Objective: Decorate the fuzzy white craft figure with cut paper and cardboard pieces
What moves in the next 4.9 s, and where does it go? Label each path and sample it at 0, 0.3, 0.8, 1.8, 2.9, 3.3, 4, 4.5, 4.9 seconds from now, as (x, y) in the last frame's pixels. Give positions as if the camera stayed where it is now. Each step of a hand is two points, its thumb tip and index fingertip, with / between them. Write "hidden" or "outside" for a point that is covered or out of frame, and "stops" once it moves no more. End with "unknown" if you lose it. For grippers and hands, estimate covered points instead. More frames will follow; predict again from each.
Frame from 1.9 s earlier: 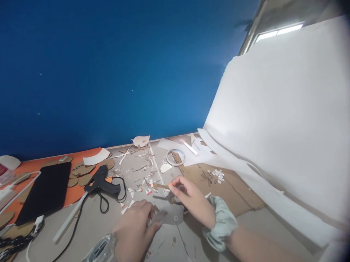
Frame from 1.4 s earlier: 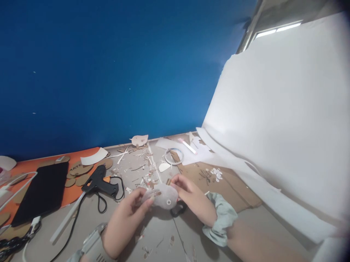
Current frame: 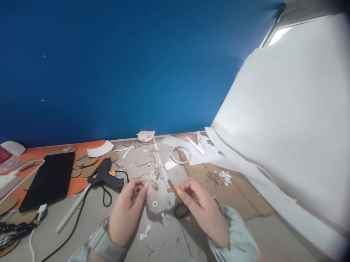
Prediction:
fuzzy white bird figure: (156, 196) (157, 199) (158, 201) (158, 200) (157, 199) (158, 201) (154, 199) (160, 223) (161, 227)
cardboard strip with orange tip: (174, 189) (173, 185) (172, 186) (171, 185) (174, 185) (170, 187) (174, 184) (169, 203) (168, 208)
left hand: (148, 184)/(147, 183) (149, 186)/(150, 185) (149, 187)/(152, 186) (150, 186)/(152, 185) (148, 186)/(150, 184) (150, 186)/(151, 186) (149, 184)/(150, 187) (160, 202)/(161, 198) (167, 208)/(165, 219)
right hand: (181, 189)/(182, 197) (178, 182)/(182, 192) (177, 186)/(182, 195) (177, 186)/(181, 196) (179, 184)/(182, 194) (176, 188)/(180, 197) (177, 184)/(182, 193) (171, 197)/(176, 207) (171, 200)/(176, 210)

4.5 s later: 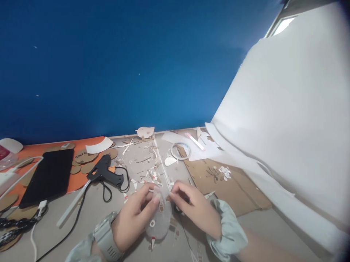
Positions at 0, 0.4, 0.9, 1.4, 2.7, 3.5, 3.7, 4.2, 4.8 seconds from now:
fuzzy white bird figure: (160, 218) (160, 222) (159, 219) (158, 217) (155, 202) (153, 197) (154, 200) (154, 200) (157, 199)
cardboard strip with orange tip: (168, 198) (167, 204) (167, 200) (166, 200) (167, 203) (170, 201) (168, 201) (167, 205) (170, 203)
left hand: (159, 197)/(161, 194) (166, 203)/(164, 214) (162, 197)/(157, 211) (163, 197)/(161, 208) (153, 188)/(150, 199) (162, 196)/(158, 186) (162, 199)/(162, 183) (162, 202)/(163, 189) (153, 188)/(160, 184)
right hand: (170, 192)/(175, 202) (171, 195)/(175, 205) (171, 194)/(177, 204) (169, 193)/(174, 204) (170, 195)/(174, 207) (173, 193)/(176, 204) (171, 195)/(176, 206) (171, 200)/(175, 208) (171, 197)/(174, 206)

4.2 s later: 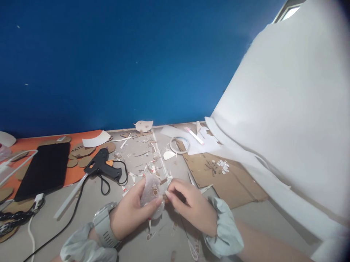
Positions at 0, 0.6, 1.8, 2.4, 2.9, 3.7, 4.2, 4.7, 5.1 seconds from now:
fuzzy white bird figure: (153, 194) (156, 192) hidden (154, 188) (152, 186) (152, 186) (152, 184) (154, 186) (155, 186)
cardboard strip with orange tip: (166, 198) (169, 196) (165, 198) (166, 198) (167, 195) (167, 197) (168, 196) (169, 199) (170, 204)
left hand: (161, 195)/(163, 183) (152, 182)/(159, 177) unknown
right hand: (170, 193)/(174, 201) (170, 190)/(173, 199) (168, 190)/(172, 202) (169, 191)/(176, 201) (170, 191)/(173, 202) (172, 194)/(173, 204) (173, 194)/(174, 203) (170, 193)/(175, 205) (170, 196)/(175, 212)

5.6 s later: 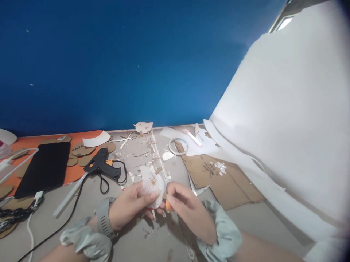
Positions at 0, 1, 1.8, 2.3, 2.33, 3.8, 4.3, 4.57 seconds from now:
left hand: (161, 193)/(162, 200) (162, 194)/(161, 200) (162, 195)/(163, 208) (161, 195)/(161, 209) stops

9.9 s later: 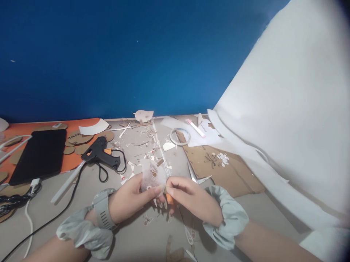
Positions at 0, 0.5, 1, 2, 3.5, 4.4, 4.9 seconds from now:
right hand: (166, 189)/(173, 200) (166, 187)/(173, 198) (165, 188)/(172, 198) (166, 185)/(174, 198) (165, 187)/(174, 199) (166, 186)/(172, 198) (168, 182)/(168, 194)

